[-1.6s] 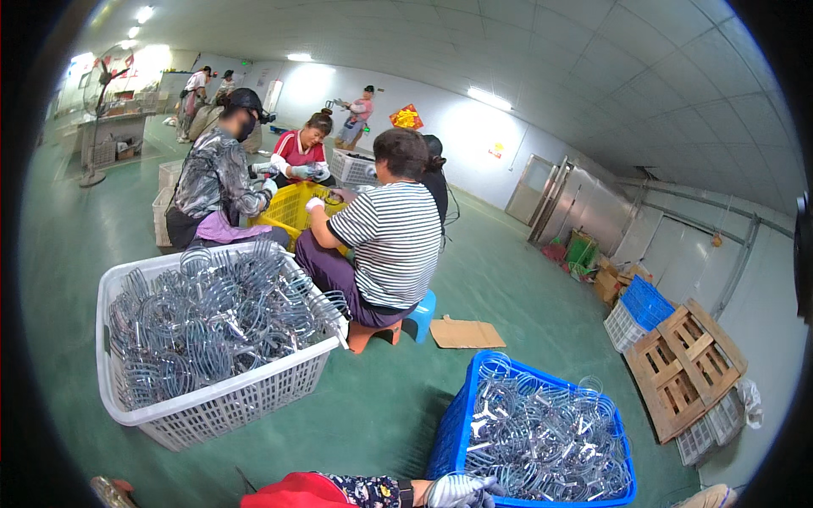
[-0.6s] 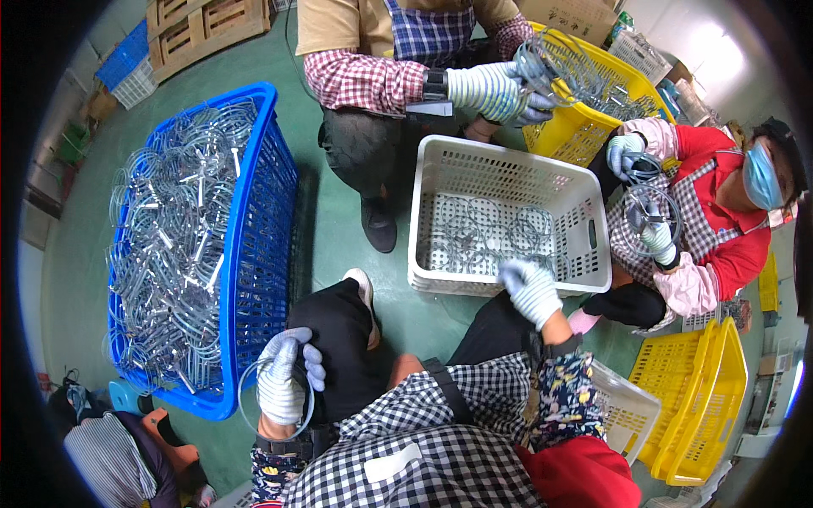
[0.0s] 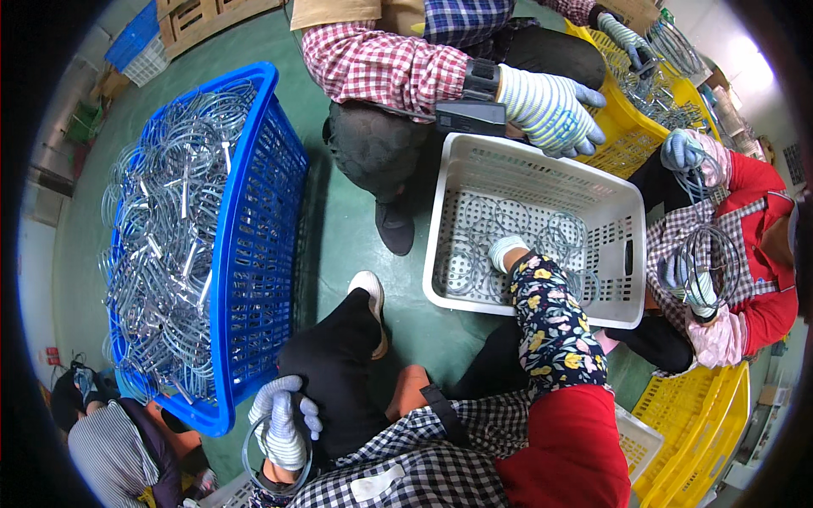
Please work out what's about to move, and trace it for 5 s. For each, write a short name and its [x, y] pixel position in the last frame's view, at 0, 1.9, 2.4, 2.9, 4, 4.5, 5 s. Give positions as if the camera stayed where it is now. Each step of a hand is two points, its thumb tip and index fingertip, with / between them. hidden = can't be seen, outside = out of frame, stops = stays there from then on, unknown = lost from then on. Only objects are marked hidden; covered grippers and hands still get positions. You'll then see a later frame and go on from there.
bundle of blue-grey wire rings: [277, 455] [297, 398] [289, 434] [281, 477] [313, 389] [301, 442] outside
left hand: [276, 392]/[292, 384] [301, 376]/[310, 364] [364, 437]/[377, 418] [289, 478]/[299, 451] [331, 414]/[325, 393] [299, 431]/[295, 409] outside/[263, 487]
right hand: [494, 251]/[493, 250] [492, 219]/[496, 207] [401, 472]/[383, 453] [399, 427]/[384, 406] [347, 441]/[330, 414] [373, 441]/[345, 421] [411, 442]/[400, 429]

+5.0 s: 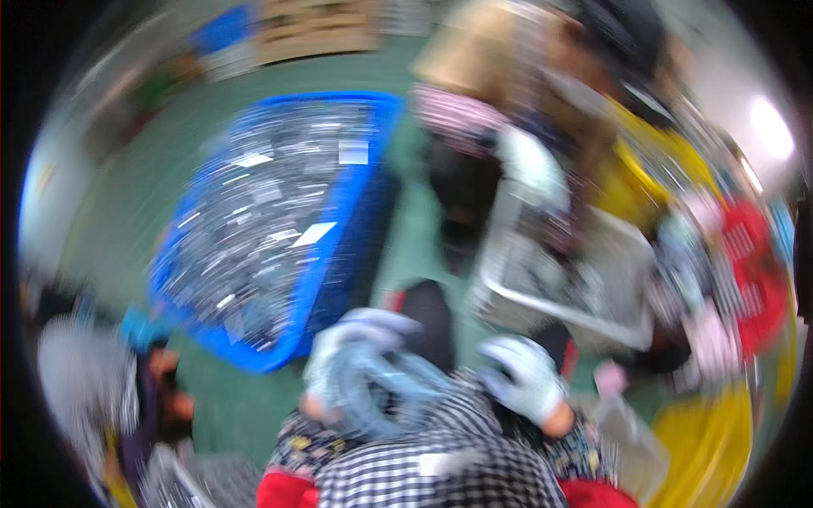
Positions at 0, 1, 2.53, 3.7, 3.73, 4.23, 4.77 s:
bundle of blue-grey wire rings: [381, 387] [489, 375] [452, 391] [366, 350] [367, 353] [388, 351] [439, 368]
metal holder with three wavy prongs: hidden hidden [485, 315] hidden hidden [399, 265] [465, 283]
blue-grey wire ring: hidden hidden hidden hidden hidden [428, 331] [497, 335]
left hand: [354, 399]/[386, 355] [507, 333]/[507, 338] [461, 334]/[457, 329] [413, 327]/[419, 317] [417, 331]/[422, 320] [409, 302]/[418, 300] [486, 319]/[488, 305]
right hand: [488, 374]/[487, 352] [601, 467]/[599, 471] [510, 317]/[510, 302] [468, 320]/[458, 284] [469, 324]/[460, 291] [471, 336]/[471, 300] [535, 333]/[534, 328]

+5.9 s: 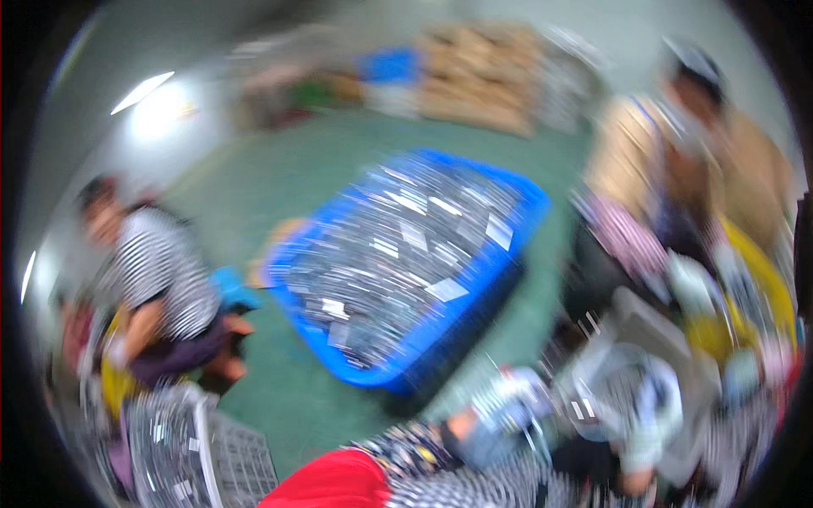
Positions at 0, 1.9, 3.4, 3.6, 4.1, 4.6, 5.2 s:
bundle of blue-grey wire rings: [495, 438] [419, 444] [480, 464] [492, 454] [493, 462] [500, 452] [509, 454]
metal holder with three wavy prongs: [546, 387] [471, 388] [550, 424] [555, 403] [556, 429] [564, 407] [559, 398]
blue-grey wire ring: [610, 391] [555, 498] [577, 433] [577, 407] [580, 429] [585, 403] [587, 399]
left hand: [522, 397]/[534, 400] [460, 391]/[466, 398] [539, 442]/[539, 424] [549, 427]/[548, 417] [541, 436]/[547, 424] [559, 425]/[554, 418] [559, 413]/[558, 407]
right hand: [651, 382]/[651, 367] [569, 445]/[564, 431] [598, 395]/[591, 393] [625, 410]/[633, 390] [601, 399]/[592, 392] [615, 390]/[612, 383] [576, 426]/[595, 408]

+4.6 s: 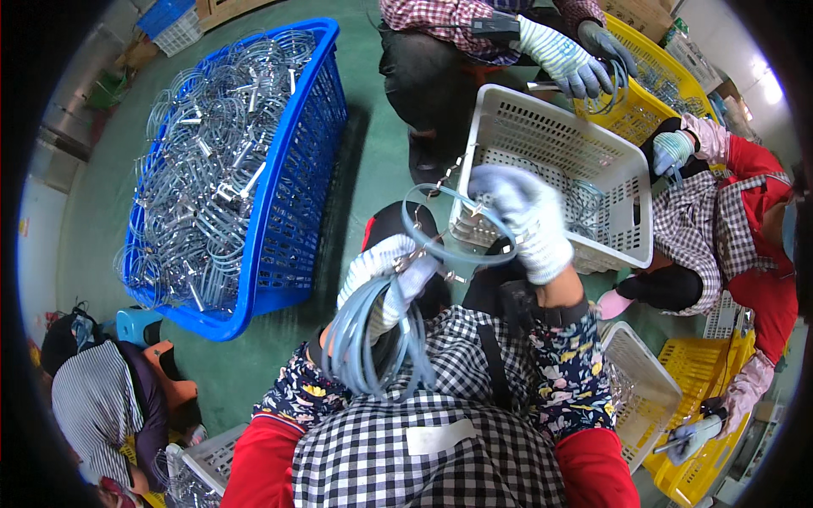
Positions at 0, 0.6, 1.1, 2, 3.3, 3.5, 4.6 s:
bundle of blue-grey wire rings: [375, 338] [388, 334] [355, 318] [365, 324] [380, 325] [374, 311] [374, 307]
metal holder with three wavy prongs: [428, 241] [413, 233] [425, 229] [422, 230] [433, 229] [421, 218] [375, 221]
blue-grey wire ring: [457, 225] [442, 222] [423, 201] [426, 223] [444, 232] [435, 213] hidden
blue-grey wire ring: hidden hidden hidden [485, 199] [462, 211] [455, 189] hidden
left hand: [431, 269]/[425, 260] [422, 253]/[420, 244] [402, 223]/[410, 253] [416, 247]/[414, 251] [432, 253]/[438, 262] [418, 235]/[422, 248] [356, 244]/[365, 240]
right hand: [491, 193]/[484, 184] [448, 265]/[459, 232] [444, 269]/[486, 205] [549, 172]/[545, 154] [523, 212]/[525, 195] [490, 229]/[502, 196] [373, 201]/[367, 172]

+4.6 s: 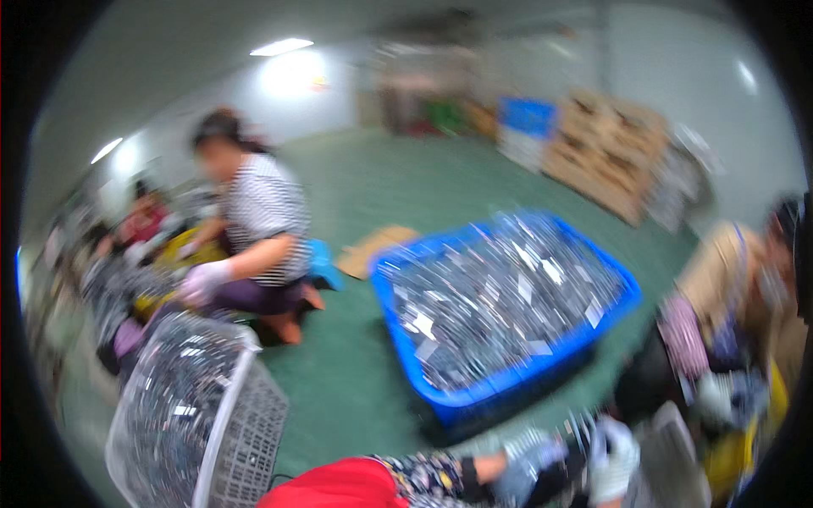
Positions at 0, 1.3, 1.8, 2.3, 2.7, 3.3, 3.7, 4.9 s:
bundle of blue-grey wire rings: [521, 476] hidden [514, 458] [511, 478] [502, 479] [492, 487] [511, 487] [535, 477]
metal holder with three wavy prongs: [574, 438] hidden [568, 417] [581, 458] [572, 465] [562, 480] [572, 485] [599, 453]
blue-grey wire ring: hidden hidden [552, 459] [616, 476] [600, 473] [595, 485] [586, 490] [616, 441]
left hand: [554, 440]/[557, 442] [557, 440]/[559, 437] [557, 433]/[553, 437] [570, 470]/[573, 461] [558, 473]/[552, 470] [546, 487]/[549, 479] [559, 492]/[549, 494] [584, 470]/[583, 474]
right hand: [601, 433]/[613, 419] [576, 438]/[586, 436] [571, 467]/[569, 466] [653, 474]/[652, 467] [630, 476]/[628, 470] [629, 476]/[634, 465] [617, 481]/[613, 474] [595, 499]/[605, 492]

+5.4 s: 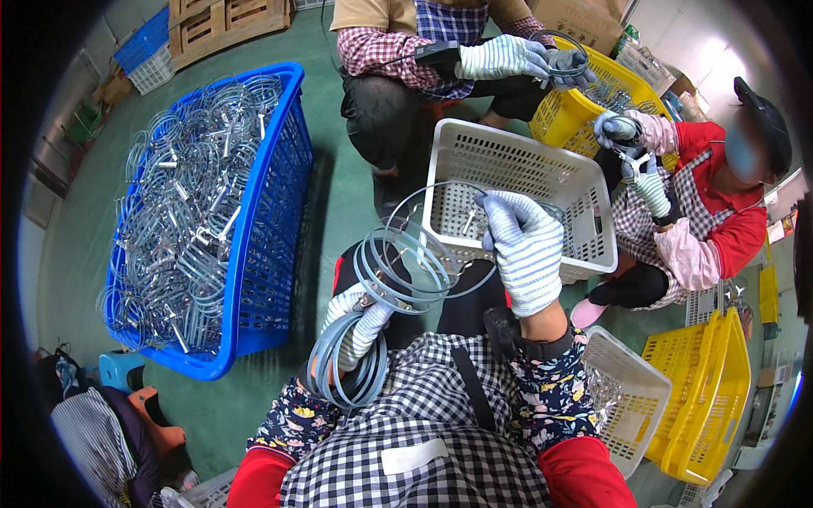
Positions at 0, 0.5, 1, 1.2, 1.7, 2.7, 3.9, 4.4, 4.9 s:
bundle of blue-grey wire rings: [348, 361] [343, 366] [344, 371] [334, 355] [254, 353] [129, 313] [392, 325] [374, 329] [372, 322]
metal holder with three wavy prongs: [396, 273] [400, 282] [407, 289] [386, 259] [230, 232] hidden hidden hidden hidden
blue-grey wire ring: [441, 241] [426, 259] [431, 267] [396, 228] hidden hidden hidden hidden hidden
left hand: [393, 301]/[394, 295] [387, 310]/[386, 308] [397, 323]/[386, 311] [368, 291]/[378, 304] [253, 275]/[266, 258] [124, 267]/[122, 241] [418, 280]/[421, 274] [404, 274]/[409, 276] [400, 267]/[405, 271]
right hand: [486, 207]/[481, 201] [458, 224]/[452, 225] [451, 230]/[441, 223] [475, 202]/[464, 199] [468, 268]/[464, 268] [487, 315]/[485, 310] [514, 410]/[517, 409] [512, 401]/[517, 400] [526, 389]/[532, 386]

